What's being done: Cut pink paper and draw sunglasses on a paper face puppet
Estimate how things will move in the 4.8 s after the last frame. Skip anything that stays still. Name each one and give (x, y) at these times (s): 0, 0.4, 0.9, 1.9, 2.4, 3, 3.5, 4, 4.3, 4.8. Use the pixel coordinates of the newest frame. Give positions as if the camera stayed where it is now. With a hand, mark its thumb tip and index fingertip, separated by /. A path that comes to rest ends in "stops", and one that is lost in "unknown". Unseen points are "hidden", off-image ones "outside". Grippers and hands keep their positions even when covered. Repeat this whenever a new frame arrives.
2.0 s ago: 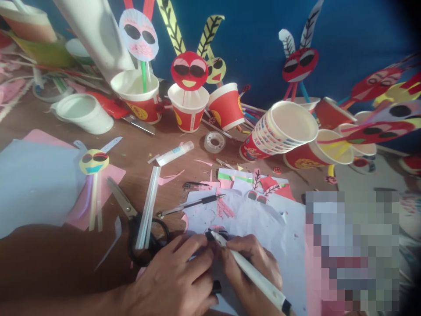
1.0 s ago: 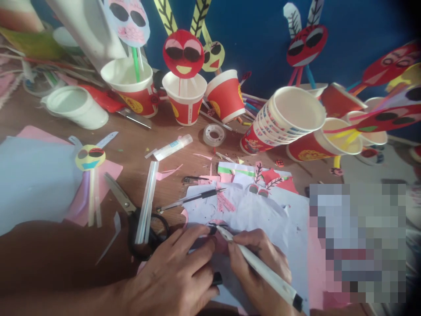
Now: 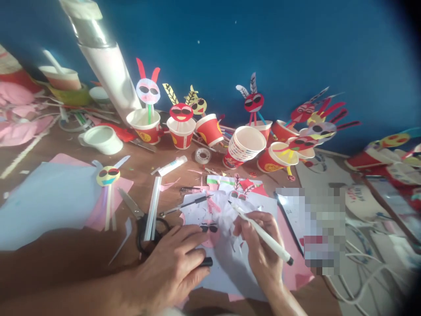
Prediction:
white marker pen: (263, 234) (291, 271) (300, 286) (262, 241) (249, 238) (236, 236) (244, 222) (232, 230) (228, 234) (221, 237)
black marker cap: (206, 262) (191, 248) (189, 275) (204, 265) (169, 262) hidden hidden hidden hidden hidden
thin black pen: (186, 205) (186, 205) (186, 205) (186, 205) (186, 205) (186, 205) (188, 195) (173, 181) (181, 185) (180, 185)
left hand: (208, 263)/(209, 263) (196, 251)/(207, 252) (184, 280)/(201, 270) (198, 263)/(209, 265) (172, 264)/(171, 269) (164, 209)/(163, 211) (173, 201)/(173, 207) (164, 190)/(164, 195) (170, 193)/(170, 194) (190, 216)/(190, 221)
right hand: (246, 222)/(247, 223) (280, 253)/(265, 247) (279, 265)/(282, 258) (244, 232)/(241, 222) unknown

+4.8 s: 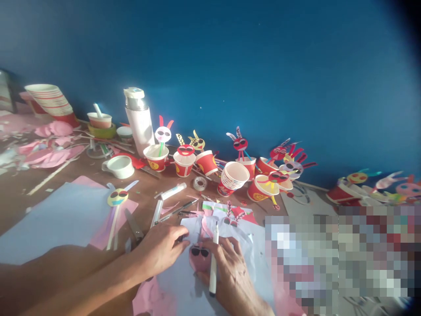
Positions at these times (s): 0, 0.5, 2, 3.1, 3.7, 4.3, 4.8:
white marker pen: (214, 261) (215, 262) (233, 253) (234, 251) (235, 248) stops
pink paper face with sunglasses: (200, 257) (200, 258) (205, 252) (209, 251) stops
left hand: (187, 237)/(186, 243) (193, 243)/(190, 250) (196, 239)/(198, 247) (128, 189)/(135, 199) (125, 198)/(126, 205) (170, 192)/(166, 192) (166, 194)/(165, 196)
right hand: (208, 267)/(202, 248) (206, 268)/(203, 250) (222, 251)/(222, 245) (221, 248)/(224, 238) (223, 248)/(225, 236) (226, 246)/(224, 236) (224, 242)/(224, 236)

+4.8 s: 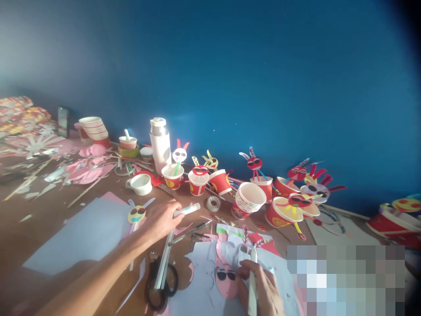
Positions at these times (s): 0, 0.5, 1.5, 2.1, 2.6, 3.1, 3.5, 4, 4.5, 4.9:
white marker pen: (253, 283) (253, 282) (252, 284) (250, 284) (251, 281) (250, 282) (267, 289) (268, 298) (244, 295) (241, 292)
white glue stick: (187, 210) (169, 198) (181, 212) stops
left hand: (181, 213)/(179, 215) (164, 203)/(159, 208) (143, 212)/(142, 220) unknown
right hand: (242, 275)/(241, 266) (241, 275)/(241, 266) (241, 279)/(240, 265) (238, 282)/(239, 267) (243, 279)/(241, 266) (247, 279)/(240, 266) (253, 276)/(249, 269) (251, 280)/(249, 272) (233, 290)/(228, 277) (236, 288)/(226, 279)

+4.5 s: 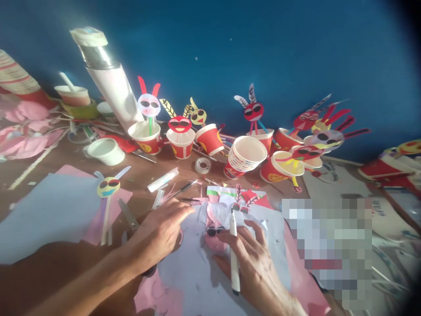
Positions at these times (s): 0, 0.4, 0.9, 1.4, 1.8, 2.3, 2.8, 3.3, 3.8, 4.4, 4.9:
white marker pen: (234, 253) (231, 249) (231, 251) (230, 253) (254, 247) (254, 254) (252, 252) (258, 253) (258, 247) (255, 241) (246, 241)
pink paper face with sunglasses: (214, 238) (215, 238) (215, 239) (215, 241) (213, 241) (216, 256) (216, 256) (220, 252) (224, 245) (227, 248) (222, 251)
pink paper scrap: (157, 296) (157, 296) (157, 296) (157, 296) (157, 296) (157, 296) (157, 296) (157, 296) (157, 296) (168, 303) (201, 237)
left hand: (176, 217)/(197, 215) (183, 221)/(197, 224) (202, 222)/(200, 236) (205, 232)/(202, 239) (205, 232)/(203, 233) (209, 242)/(203, 243) (206, 249)/(201, 251) (175, 233)/(177, 237) (155, 272)/(154, 278) (148, 288)/(155, 300) (193, 245)/(192, 239)
right hand: (223, 249)/(218, 240) (226, 245)/(216, 240) (228, 247)/(216, 242) (232, 250)/(217, 243) (240, 242)/(238, 235) (235, 249)/(236, 241) (233, 246)/(236, 240) (238, 246)/(239, 234) (239, 238)/(241, 225) (244, 239)/(240, 228) (238, 240)/(234, 230)

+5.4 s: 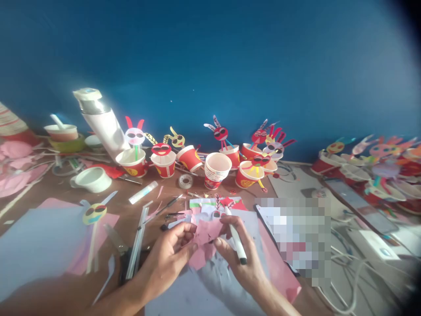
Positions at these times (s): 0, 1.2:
white marker pen: (236, 236) (233, 278)
pink paper scrap: (204, 241) (198, 277)
left hand: (201, 241)/(202, 235) (193, 255)/(189, 266)
right hand: (220, 236)/(222, 227) (219, 282)/(215, 287)

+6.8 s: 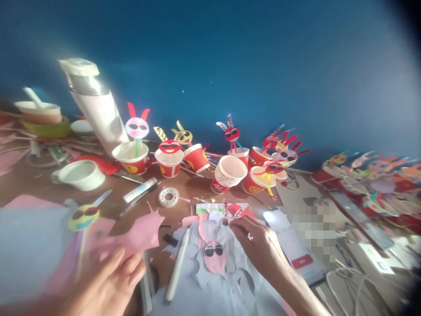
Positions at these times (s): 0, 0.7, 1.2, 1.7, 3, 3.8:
white marker pen: (178, 263) (176, 273) (186, 272) (204, 251) (203, 282) (178, 271)
black marker cap: (171, 240) (171, 240) (171, 240) (168, 245) (179, 274) (164, 246)
pink paper scrap: hidden (37, 270) (130, 286) hidden (156, 270) (92, 268)
right hand: (236, 227)/(232, 231) (172, 266)/(174, 269) (184, 260)/(189, 269) (209, 256)/(201, 251) (204, 286)/(197, 280) (192, 290)/(189, 248)

